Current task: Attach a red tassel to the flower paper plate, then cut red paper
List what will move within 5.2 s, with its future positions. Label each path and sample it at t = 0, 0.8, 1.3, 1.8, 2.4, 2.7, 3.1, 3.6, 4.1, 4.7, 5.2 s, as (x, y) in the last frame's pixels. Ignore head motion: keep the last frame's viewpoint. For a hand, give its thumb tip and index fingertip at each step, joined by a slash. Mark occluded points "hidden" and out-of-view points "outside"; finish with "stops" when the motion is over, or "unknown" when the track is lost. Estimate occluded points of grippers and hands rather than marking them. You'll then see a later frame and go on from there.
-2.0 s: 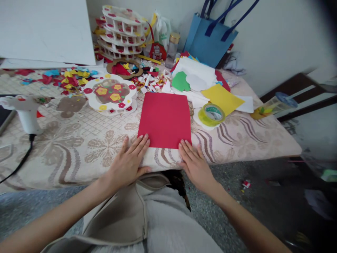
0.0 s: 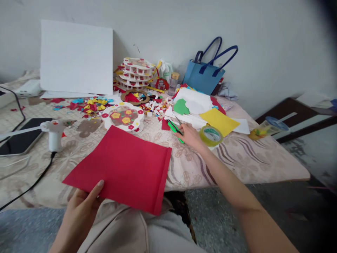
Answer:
red paper sheet: (124, 169) (129, 166) (129, 153) stops
green utility knife: (175, 131) (169, 139) (161, 129) (167, 125) (183, 135) (183, 135) (183, 135) (183, 135) (183, 135) (183, 129) (190, 147)
left hand: (107, 179)/(106, 175) (166, 197)/(173, 179) (165, 175)/(168, 159) (163, 197)/(170, 182) (162, 195)/(169, 180) (158, 200)/(168, 186) (159, 185)/(168, 171) (161, 192)/(168, 175) (162, 201)/(167, 185) (155, 171)/(161, 160) (153, 167)/(157, 156)
right hand: (176, 133)/(179, 130) (169, 146)/(174, 147) (164, 134)/(165, 133) (169, 132)/(170, 127) (166, 167)/(158, 153) (164, 149)/(160, 139) (163, 145)/(159, 136) (164, 145)/(159, 136) (164, 145)/(160, 133) (186, 133)/(184, 134) (189, 154)/(187, 149)

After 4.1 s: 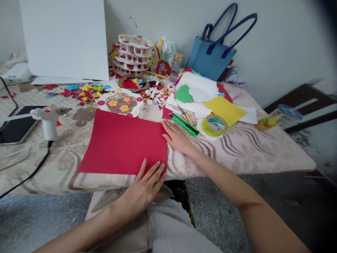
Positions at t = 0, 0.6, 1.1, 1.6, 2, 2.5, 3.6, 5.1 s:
green utility knife: (184, 124) (184, 119) (192, 138) (169, 149) (170, 153) (196, 151) (188, 181) (204, 146)
left hand: (161, 191)/(167, 175) (154, 162)/(161, 151) (152, 158)/(156, 146) (171, 147)/(170, 146) (173, 150)/(171, 150) (166, 155)/(171, 145) unknown
right hand: (164, 135)/(160, 123) (188, 122)/(186, 124) (191, 145)/(189, 140) (171, 161)/(171, 148) (173, 159)/(171, 162) (200, 157)/(195, 145) (195, 188)/(186, 173) (204, 152)/(202, 142)

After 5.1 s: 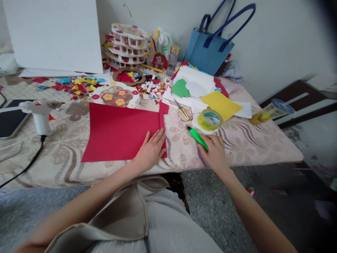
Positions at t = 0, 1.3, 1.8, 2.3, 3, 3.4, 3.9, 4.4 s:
red paper sheet: (125, 133) (125, 132) (125, 132) (124, 137) (121, 132) (118, 131) (116, 130) (115, 130)
left hand: (164, 148)/(166, 135) (165, 114)/(161, 104) (165, 129)/(165, 124) (154, 172)/(162, 162) (116, 181)/(125, 175) (120, 178)/(127, 173) (125, 171)/(128, 168) (125, 171)/(127, 169)
right hand: (199, 145)/(197, 135) (172, 165)/(164, 158) (171, 166)/(164, 158) (177, 149)/(169, 142) (168, 143)/(160, 142) (165, 145)/(156, 146) (159, 147)/(155, 145) (159, 145)/(156, 146)

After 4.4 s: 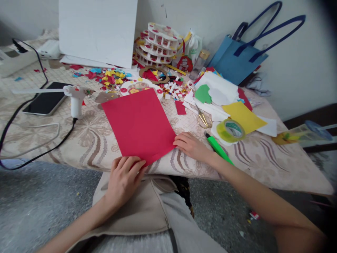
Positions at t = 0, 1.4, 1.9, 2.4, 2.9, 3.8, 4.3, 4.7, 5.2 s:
left hand: (144, 166)/(145, 164) (153, 166)/(157, 165) (144, 175)/(155, 169) (150, 171)/(157, 168) (136, 170)/(143, 168) (161, 153)/(160, 153) (146, 154)/(144, 158) (137, 156)/(136, 161) (137, 154)/(130, 164)
right hand: (177, 147)/(173, 147) (184, 134)/(178, 133) (187, 138)/(179, 131) (185, 135)/(177, 129) (183, 141)/(178, 141) (173, 145)/(170, 147) (174, 140)/(176, 143) (174, 135)/(179, 140) (172, 134)/(176, 138)

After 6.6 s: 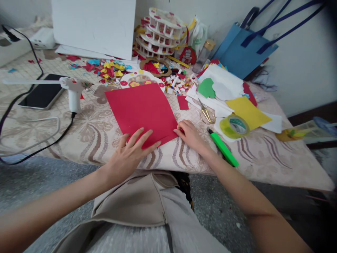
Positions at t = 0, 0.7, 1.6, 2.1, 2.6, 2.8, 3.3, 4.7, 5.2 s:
red paper sheet: (142, 116) (143, 114) (144, 116) (144, 118) (145, 116) (140, 117) (146, 123) (149, 120) (149, 120)
green utility knife: (223, 148) (223, 148) (223, 148) (223, 148) (223, 148) (223, 148) (234, 143) (207, 178) (208, 179)
left hand: (137, 151)/(159, 144) (135, 157)/(155, 152) (131, 165)/(151, 153) (116, 171)/(136, 161) (140, 166)/(153, 154) (146, 167)/(158, 157) (172, 145)/(181, 139) (182, 142)/(188, 133) (179, 144)/(183, 135)
right hand: (175, 130)/(179, 133) (173, 140)/(165, 134) (178, 148)/(175, 134) (180, 147)/(176, 134) (180, 147)/(175, 133) (180, 141)/(175, 129) (222, 145)/(224, 137) (202, 187)/(200, 167) (205, 186)/(201, 168)

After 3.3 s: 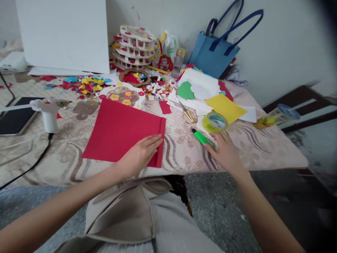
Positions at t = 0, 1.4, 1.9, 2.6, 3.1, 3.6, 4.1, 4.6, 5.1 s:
green utility knife: (204, 141) (186, 177) (187, 177) (186, 171) (188, 162) (186, 154) (184, 146) (182, 139) (180, 133)
left hand: (156, 151)/(165, 143) (167, 145)/(172, 136) (165, 148)/(169, 139) stops
right hand: (204, 143)/(206, 135) (191, 187)/(186, 167) (194, 185)/(187, 168) (194, 179)/(188, 165) (197, 169)/(189, 156) (195, 161)/(187, 149) (192, 153)/(184, 142) (190, 145)/(183, 135) (188, 139)/(181, 129)

